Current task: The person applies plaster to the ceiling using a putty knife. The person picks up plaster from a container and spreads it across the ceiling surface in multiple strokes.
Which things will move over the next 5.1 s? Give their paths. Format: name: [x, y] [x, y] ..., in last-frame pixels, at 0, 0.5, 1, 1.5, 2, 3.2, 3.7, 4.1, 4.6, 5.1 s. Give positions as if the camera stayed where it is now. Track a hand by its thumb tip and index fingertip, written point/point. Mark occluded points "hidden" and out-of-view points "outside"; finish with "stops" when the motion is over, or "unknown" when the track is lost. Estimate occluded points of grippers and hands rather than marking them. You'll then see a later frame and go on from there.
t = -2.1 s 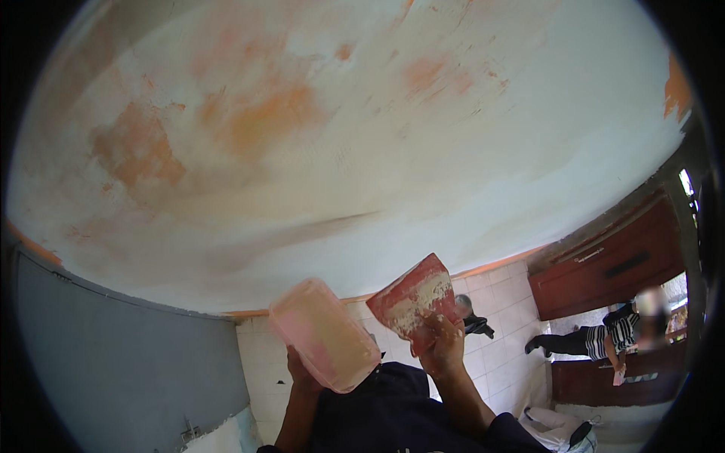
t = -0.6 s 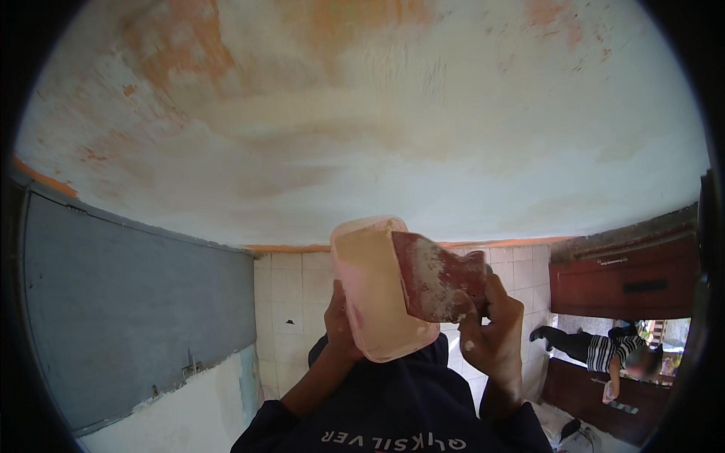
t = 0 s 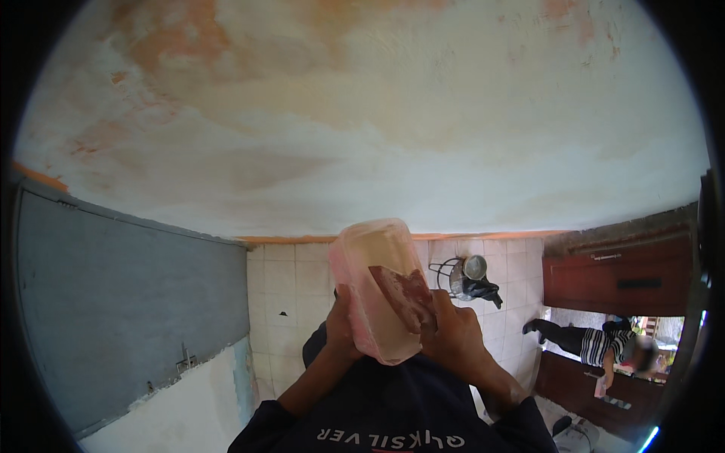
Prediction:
pink plastic plaster container: [376, 289] [375, 291] [372, 293] [368, 297] [361, 298] [369, 277] [379, 272] [377, 274] [333, 276] [309, 269]
red putty knife: [404, 297] [400, 305] [391, 312] [383, 317] [372, 314] [450, 278] [458, 277] [474, 266] [451, 236] [394, 240]
left hand: [341, 286]/[374, 271] [338, 289]/[372, 275] [333, 289]/[363, 278] [327, 296]/[358, 282] [321, 302]/[351, 282] [349, 287]/[368, 267] [349, 275]/[374, 260] [344, 289]/[382, 272] [318, 317]/[343, 281] [302, 307]/[320, 271]
right hand: [425, 314]/[428, 306] [422, 319]/[429, 314] [414, 333]/[419, 324] [404, 333]/[411, 323] [393, 324]/[396, 316] [466, 296]/[464, 282] [474, 300]/[466, 283] [488, 297]/[483, 271] [475, 298]/[449, 269] [452, 314]/[419, 270]

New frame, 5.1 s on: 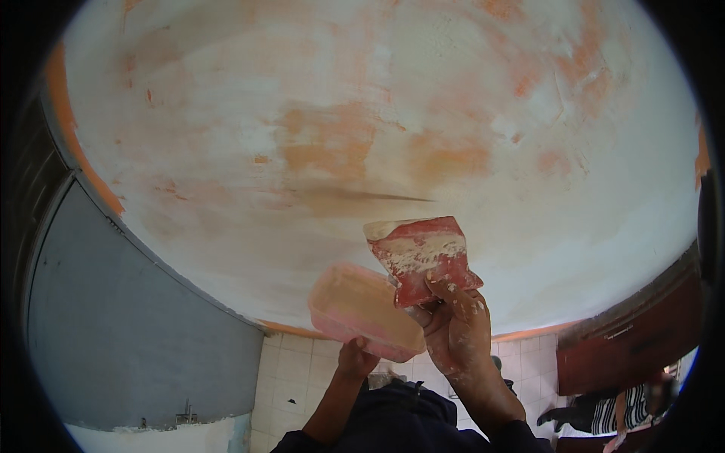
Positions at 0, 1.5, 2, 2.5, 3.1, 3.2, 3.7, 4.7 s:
pink plastic plaster container: [365, 313] [347, 273] [343, 277] [348, 275] [348, 274] [345, 274] [345, 273] [352, 274]
red putty knife: [423, 258] [327, 161] [353, 205] [343, 89] [342, 171] [325, 142] [335, 193] [335, 174]
left hand: [357, 335]/[370, 316] [350, 295]/[340, 273] [349, 296]/[338, 274] [349, 295]/[340, 274] [347, 294]/[338, 272] [347, 294]/[339, 272] [346, 293]/[338, 272] [356, 293]/[345, 271]
right hand: [440, 280]/[430, 270] [369, 128]/[346, 126] [364, 207]/[348, 202] [374, 37]/[353, 46] [355, 164]/[334, 158] [352, 127]/[330, 124] [365, 196]/[346, 193] [375, 176]/[368, 168]

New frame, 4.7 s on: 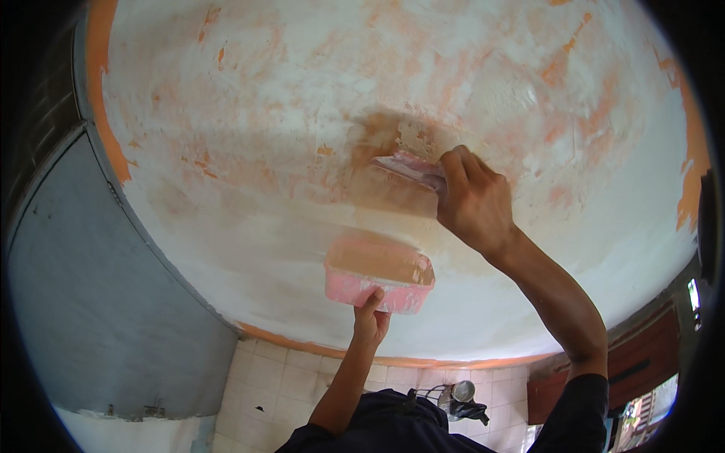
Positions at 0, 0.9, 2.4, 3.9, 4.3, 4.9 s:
red putty knife: [415, 169] [418, 177] [422, 135] [461, 47] outside [469, 12]
right hand: [448, 178]/[449, 169] [451, 197]/[445, 185] [446, 136]/[452, 132] [482, 64]/[493, 45] [469, 8]/outside [463, 20]/[497, 6]

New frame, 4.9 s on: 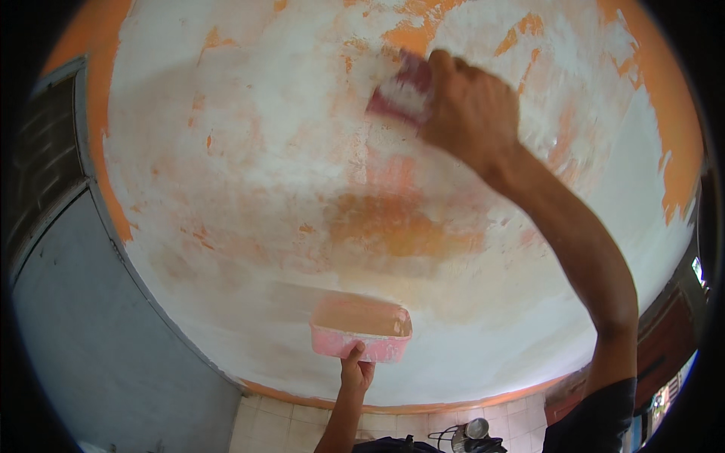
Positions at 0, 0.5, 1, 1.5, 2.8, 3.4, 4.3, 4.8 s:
red putty knife: [406, 91] [385, 135] [447, 60] [447, 26] [487, 56] [452, 57] [515, 54] [489, 56]
left hand: [360, 345]/[353, 327] [360, 344]/[351, 326] [357, 347]/[349, 328] [354, 351]/[349, 332] [353, 354]/[349, 333] stops
right hand: [399, 101]/[432, 76] [403, 143]/[423, 118] [464, 84]/[470, 59] [460, 46]/[486, 27] [497, 62]/[517, 46] [462, 62]/[481, 45] [506, 54]/[519, 47] [502, 59]/[511, 50]

